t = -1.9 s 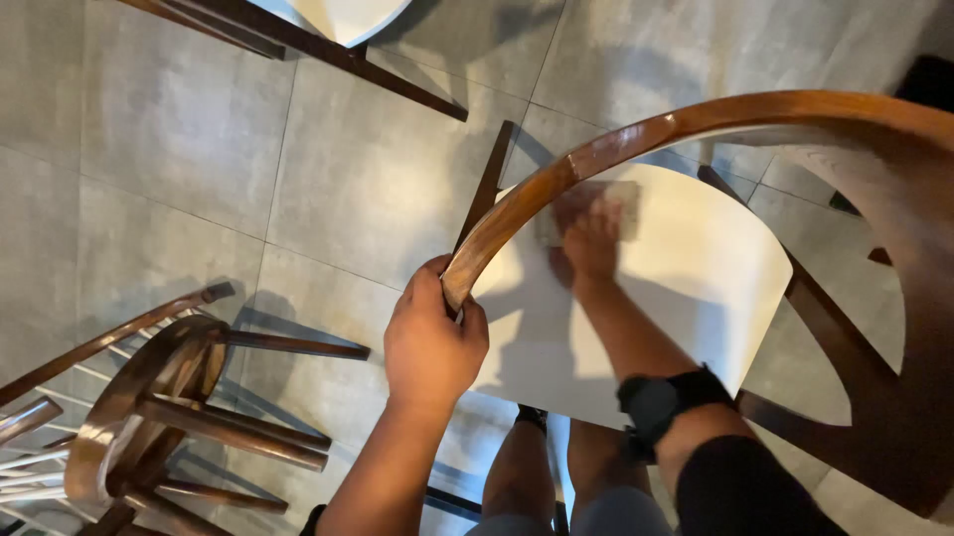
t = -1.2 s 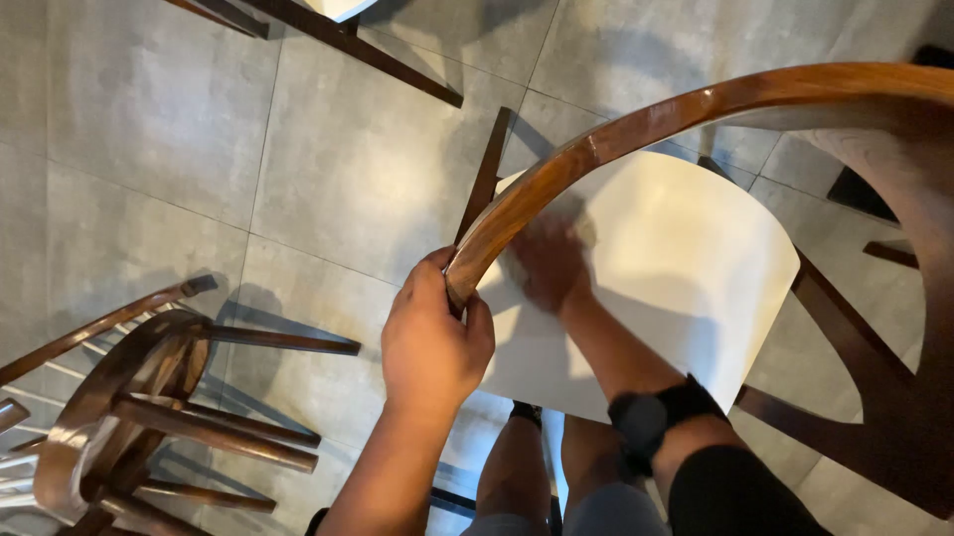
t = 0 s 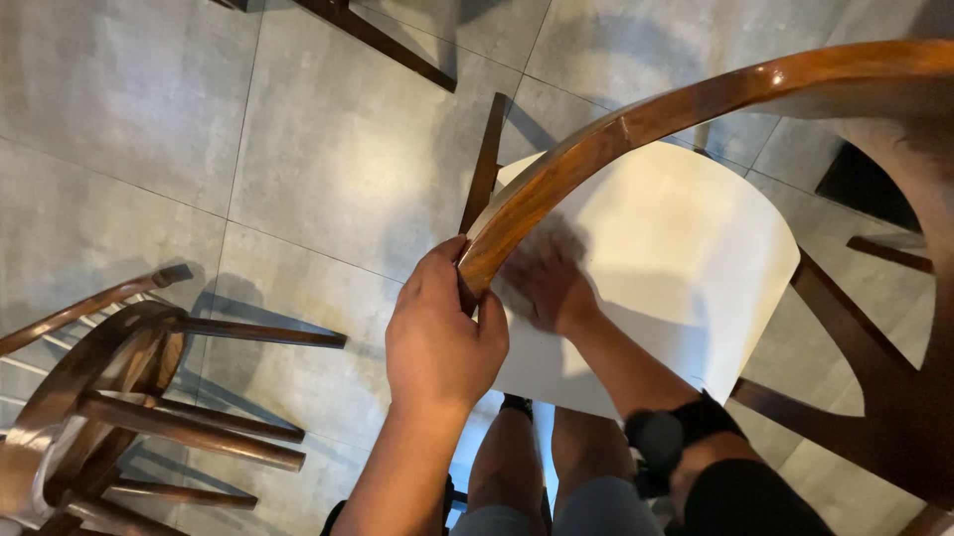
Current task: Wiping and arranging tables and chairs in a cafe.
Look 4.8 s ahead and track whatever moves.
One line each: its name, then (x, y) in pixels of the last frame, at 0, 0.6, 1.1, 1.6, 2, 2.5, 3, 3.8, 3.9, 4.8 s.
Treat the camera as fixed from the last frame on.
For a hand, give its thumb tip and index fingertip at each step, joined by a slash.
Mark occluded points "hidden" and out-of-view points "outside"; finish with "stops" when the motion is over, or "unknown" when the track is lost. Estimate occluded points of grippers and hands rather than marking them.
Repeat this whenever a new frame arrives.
grey-beige wiping cloth: (540, 262) (520, 293) (517, 323) (512, 336) (531, 300) (542, 299) (536, 322) (561, 314) (561, 314) (584, 308)
left hand: (485, 294)/(462, 242) (477, 280)/(453, 226) (486, 285)/(453, 237) (479, 282)/(440, 233) (478, 280)/(438, 232) (486, 281)/(447, 229) (492, 282)/(450, 230) (511, 315)/(507, 293) (556, 367)/(560, 360) (602, 339)/(617, 300)
right hand: (525, 303)/(503, 267) (511, 338)/(499, 295) (507, 347)/(495, 329) (484, 348)/(470, 319) (547, 326)/(524, 303) (560, 319)/(537, 297) (559, 337)/(531, 322) (637, 341)/(669, 304) (639, 339)/(671, 303) (647, 342)/(671, 307)

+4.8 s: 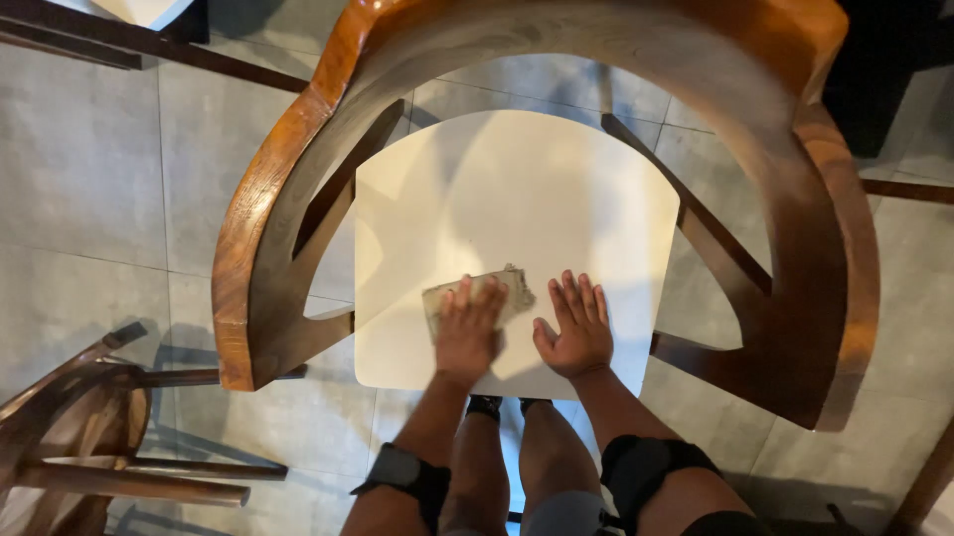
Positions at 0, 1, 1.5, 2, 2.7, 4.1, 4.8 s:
grey-beige wiping cloth: (477, 299) (495, 182) (506, 146) (466, 154) (554, 196) (515, 273) (449, 238)
left hand: (497, 327)/(498, 285) (513, 205)/(508, 162) (508, 171)/(507, 123) (474, 180)/(489, 134) (562, 227)/(591, 199) (515, 298)/(535, 265) (466, 271)/(476, 226)

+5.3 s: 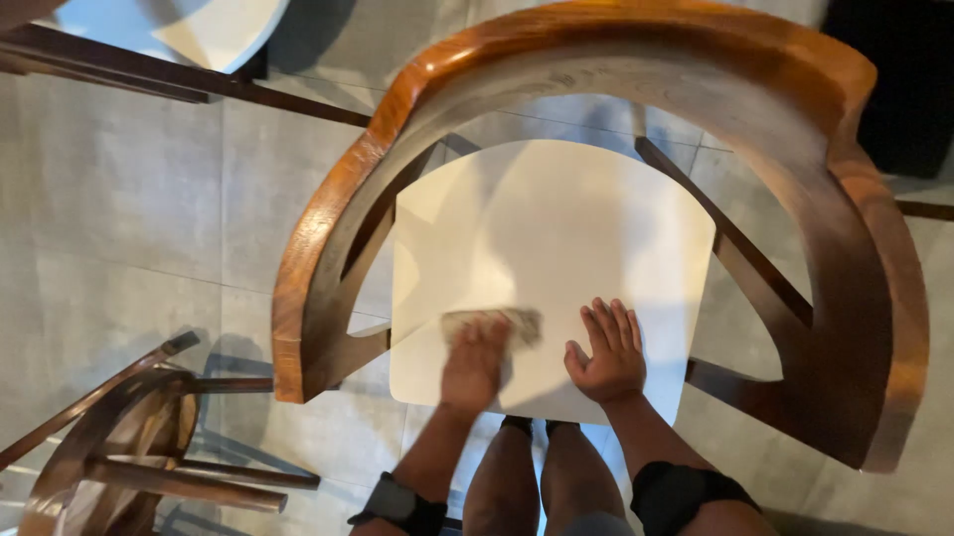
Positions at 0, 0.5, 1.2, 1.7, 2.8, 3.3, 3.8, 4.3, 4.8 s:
grey-beige wiping cloth: (489, 331) (482, 306) (520, 358) (503, 297) outside outside outside outside outside
left hand: (494, 362)/(507, 324) (493, 332)/(500, 296) (522, 379)/(527, 343) (512, 316)/(516, 280) outside outside outside outside outside
right hand: (574, 343)/(586, 311) (575, 348)/(588, 315) (571, 349)/(582, 315) (573, 352)/(583, 318) (587, 489)/(574, 460) outside outside outside outside

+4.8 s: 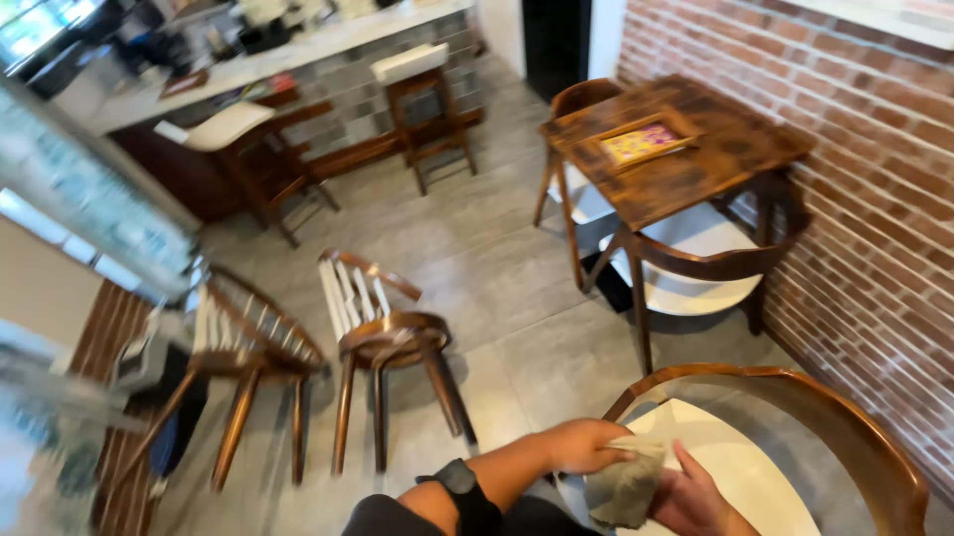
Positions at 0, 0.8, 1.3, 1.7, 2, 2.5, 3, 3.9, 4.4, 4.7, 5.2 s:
grey-beige wiping cloth: (625, 481) (669, 510) outside outside outside outside outside outside (708, 500) outside (675, 534)
left hand: (630, 462)/(637, 450) (697, 513)/(726, 505) (728, 425)/(737, 389) (730, 422)/(736, 389) (733, 422)/(742, 388) (739, 427)/(750, 390) (743, 430)/(751, 391) (747, 430)/(750, 386) (742, 411)/(745, 375) stops
right hand: (667, 444)/(618, 458) (694, 518)/(656, 500) outside outside outside outside outside outside (687, 515)/(701, 495) outside outside/(662, 535)

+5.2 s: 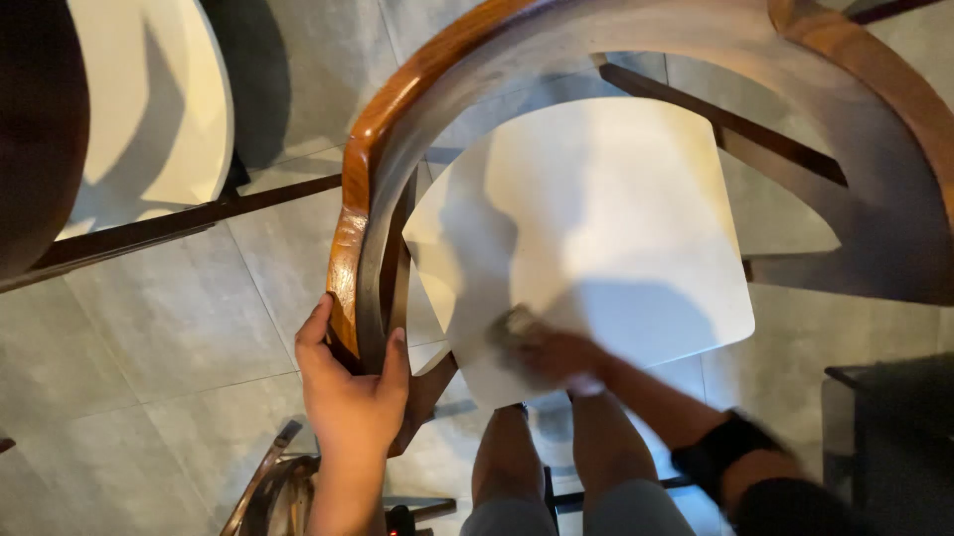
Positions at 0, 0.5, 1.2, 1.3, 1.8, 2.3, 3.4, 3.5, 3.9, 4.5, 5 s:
grey-beige wiping cloth: (520, 341) (506, 278) (673, 258) (639, 286) (582, 322) (533, 345) (488, 330) (518, 347) (516, 283) (543, 313) (531, 255)
right hand: (541, 375)/(518, 360) (512, 352)/(494, 333) (645, 301)/(672, 247) (618, 323)/(632, 285) (605, 359)/(585, 350) (558, 378)/(541, 359) (504, 370)/(487, 351) (536, 371)/(515, 359) (507, 352)/(487, 332) (545, 349)/(537, 333) (550, 278)/(543, 242)

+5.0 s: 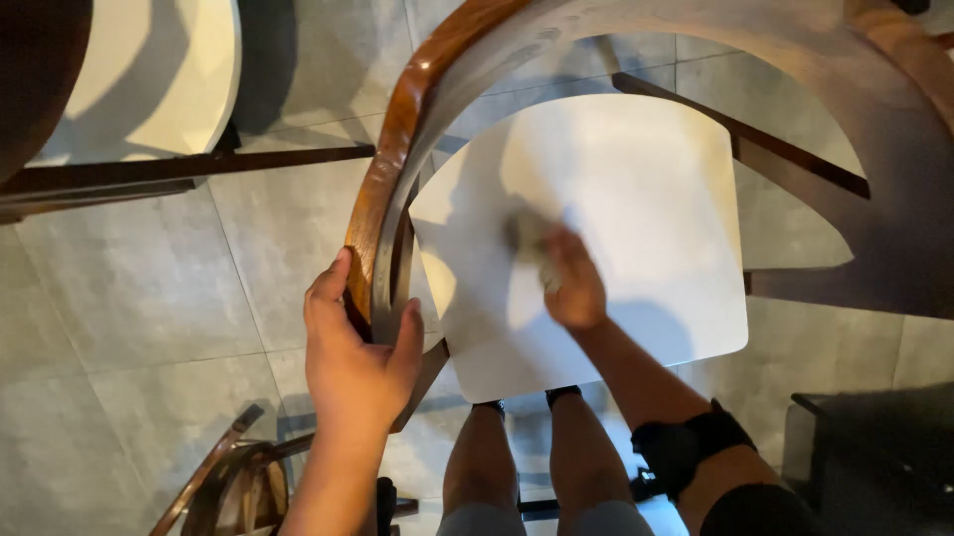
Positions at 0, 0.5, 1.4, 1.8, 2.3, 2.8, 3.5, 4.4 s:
grey-beige wiping cloth: (537, 249) (471, 283) (462, 228) (510, 288) (507, 332) (558, 237) (572, 249) (549, 290)
left hand: (414, 309)/(339, 253) (412, 300)/(340, 247) (404, 290)/(338, 240) (399, 282)/(330, 232) (400, 287)/(330, 235) (408, 288)/(337, 236) stops
right hand: (552, 274)/(550, 237) (490, 312)/(470, 292) (463, 269)/(448, 228) (518, 320)/(503, 297) (534, 359)/(509, 341) (599, 227)/(642, 196) (584, 318)/(584, 312) (550, 327)/(539, 281)

